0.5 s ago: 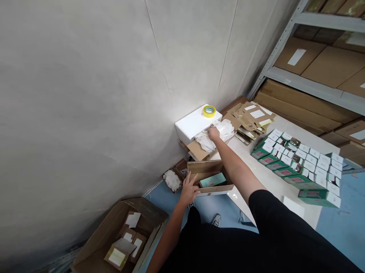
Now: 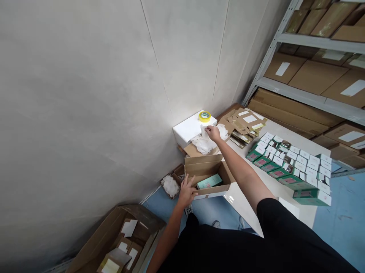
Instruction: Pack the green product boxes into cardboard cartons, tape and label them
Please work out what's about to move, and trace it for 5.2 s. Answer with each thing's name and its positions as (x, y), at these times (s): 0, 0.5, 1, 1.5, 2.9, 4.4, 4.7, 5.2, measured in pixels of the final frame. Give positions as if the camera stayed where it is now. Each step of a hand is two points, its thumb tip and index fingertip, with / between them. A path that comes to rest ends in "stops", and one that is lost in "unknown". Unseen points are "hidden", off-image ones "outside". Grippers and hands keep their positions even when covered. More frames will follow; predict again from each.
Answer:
brown cardboard carton: (207, 177) (221, 181) (248, 186) (256, 180) (247, 182) (244, 183) (247, 180) (248, 178)
small white plastic packet: (205, 132) (235, 141) (257, 188) (261, 179) (261, 179) (261, 179) (261, 179) hidden
left hand: (197, 194)/(197, 194) (210, 197)/(209, 197) (233, 198)/(232, 197) (236, 182)/(238, 182) (223, 182)/(233, 173) (220, 175)/(231, 171) (229, 171)/(231, 165) (232, 170)/(236, 159)
right hand: (206, 129)/(205, 131) (236, 141)/(233, 141) (255, 190)/(254, 182) (268, 193)/(269, 188) (265, 206)/(273, 202) unknown

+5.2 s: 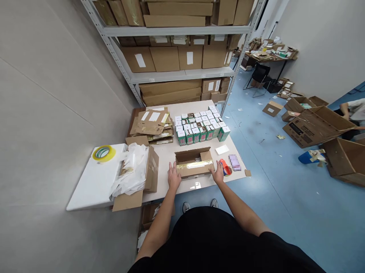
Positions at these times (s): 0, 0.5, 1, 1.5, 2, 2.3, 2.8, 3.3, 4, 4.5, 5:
orange and blue tape dispenser: (226, 168) (226, 168) (226, 168) (225, 164) (226, 165) (225, 153) (203, 158) (206, 160) (205, 161) (207, 156) (208, 156)
left hand: (180, 172)/(175, 161) (189, 165)/(188, 156) (191, 176)/(189, 161) (194, 175)/(191, 161) (194, 175)/(192, 160) (194, 175)/(193, 160) (196, 175)/(194, 161) (195, 174)/(193, 161) (206, 154)/(205, 155) (198, 150)/(199, 151) (178, 154)/(178, 155)
right hand: (211, 168)/(217, 161) (210, 168)/(217, 161) (213, 164)/(218, 158) (223, 169)/(224, 169) (222, 170)/(222, 167) (223, 160)/(223, 158) (204, 164)/(205, 161) (205, 167)/(206, 163) (206, 169)/(206, 166) (208, 159)/(210, 161) (209, 157)/(212, 157)

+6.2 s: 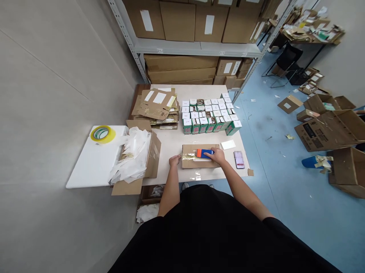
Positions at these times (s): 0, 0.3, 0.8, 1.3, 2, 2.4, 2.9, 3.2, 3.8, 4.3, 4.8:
brown cardboard carton: (200, 157) (200, 156) (202, 156) (206, 156) (222, 155) (221, 154) (218, 154) (209, 152) (192, 153) (199, 154) (217, 155)
orange and blue tape dispenser: (205, 153) (204, 154) (204, 154) (208, 151) (247, 154) (253, 157) (248, 157) (238, 154) (196, 147) (200, 147) (217, 149)
left hand: (180, 155)/(180, 156) (183, 154)/(182, 156) (183, 153)/(184, 155) (186, 152)/(187, 155) (203, 150)/(201, 152) (202, 150)/(200, 152) (199, 149)/(198, 152) (189, 149)/(190, 152) (183, 141)/(182, 140) (193, 143)/(192, 144) (207, 145)/(204, 146)
right hand: (205, 152)/(211, 154) (205, 152)/(210, 154) (204, 153)/(209, 151) (207, 151)/(213, 149) (248, 153)/(253, 154) (255, 155)/(260, 158) (250, 156)/(253, 159) (239, 152)/(243, 156) (197, 146)/(203, 147) (201, 144)/(207, 145) (218, 146)/(224, 148)

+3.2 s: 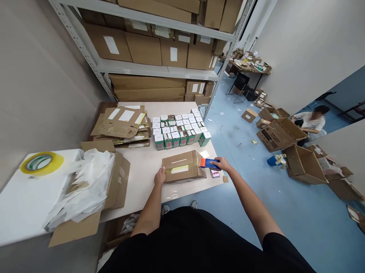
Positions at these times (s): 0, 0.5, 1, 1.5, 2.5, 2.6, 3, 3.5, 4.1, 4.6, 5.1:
brown cardboard carton: (183, 167) (162, 171) (171, 171) (189, 168) (176, 167) (173, 168) (158, 171) (176, 175) (185, 173) (180, 172) (161, 172)
orange and blue tape dispenser: (209, 164) (167, 164) (171, 163) (189, 162) (195, 161) (189, 161) (159, 163) (169, 171) (218, 172) (210, 171) (173, 165)
left hand: (163, 167)/(165, 170) (153, 160)/(153, 158) (165, 160)/(165, 161) (179, 159)/(177, 161) (162, 159)/(160, 161) (156, 160)/(155, 162) (145, 159)/(145, 160) (160, 168)/(161, 171) (167, 168)/(165, 171) (160, 168)/(161, 172) (150, 160)/(151, 159)
right hand: (210, 162)/(214, 165) (167, 162)/(174, 162) (171, 160)/(178, 160) (189, 159)/(195, 160) (197, 159)/(202, 163) (191, 158)/(196, 163) (161, 161)/(167, 162) (168, 168)/(175, 168) (217, 170)/(223, 172) (210, 169)/(215, 172) (174, 162)/(181, 164)

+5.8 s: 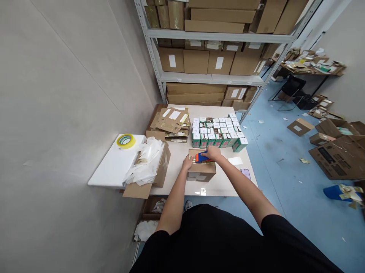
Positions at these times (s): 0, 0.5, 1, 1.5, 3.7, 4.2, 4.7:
brown cardboard carton: (201, 165) (210, 166) (208, 164) (207, 164) (209, 160) (205, 159) (204, 159)
orange and blue tape dispenser: (201, 158) (218, 158) (239, 163) (233, 164) (235, 177) stops
left hand: (193, 154)/(192, 155) (204, 155)/(201, 154) (203, 154)/(200, 153) (203, 154)/(201, 153) (202, 166)/(195, 153) (200, 163)/(199, 155) (223, 155)/(223, 150)
right hand: (201, 154)/(207, 153) (218, 156)/(225, 157) (240, 160)/(248, 164) (234, 163)/(239, 165) (226, 160)/(222, 163) (217, 163)/(219, 158) (236, 159)/(237, 154)

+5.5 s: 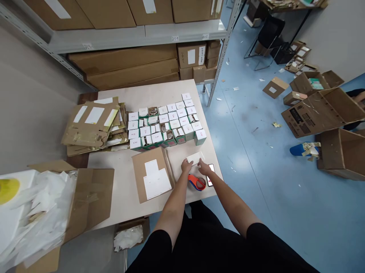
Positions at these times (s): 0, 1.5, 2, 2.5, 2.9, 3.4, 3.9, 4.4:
white label sheet: (194, 159) (188, 160) (179, 164) (164, 160) (172, 170) (156, 173) (155, 174) (166, 189)
stack of white labels: (195, 160) (192, 178) (189, 198) (195, 226) stops
left hand: (193, 161)/(190, 159) (182, 164)/(184, 165) (173, 168)/(172, 165) (156, 167)/(154, 165) (171, 179)/(169, 172) (155, 183)/(155, 177) (154, 185)/(154, 180) (170, 192)/(170, 181)
right hand: (200, 170)/(197, 165) (197, 164)/(194, 156) (189, 165)/(190, 165) (188, 165)/(187, 155) (178, 173)/(180, 173) (178, 184)/(178, 180) (175, 185)/(177, 184) (169, 192)/(171, 189)

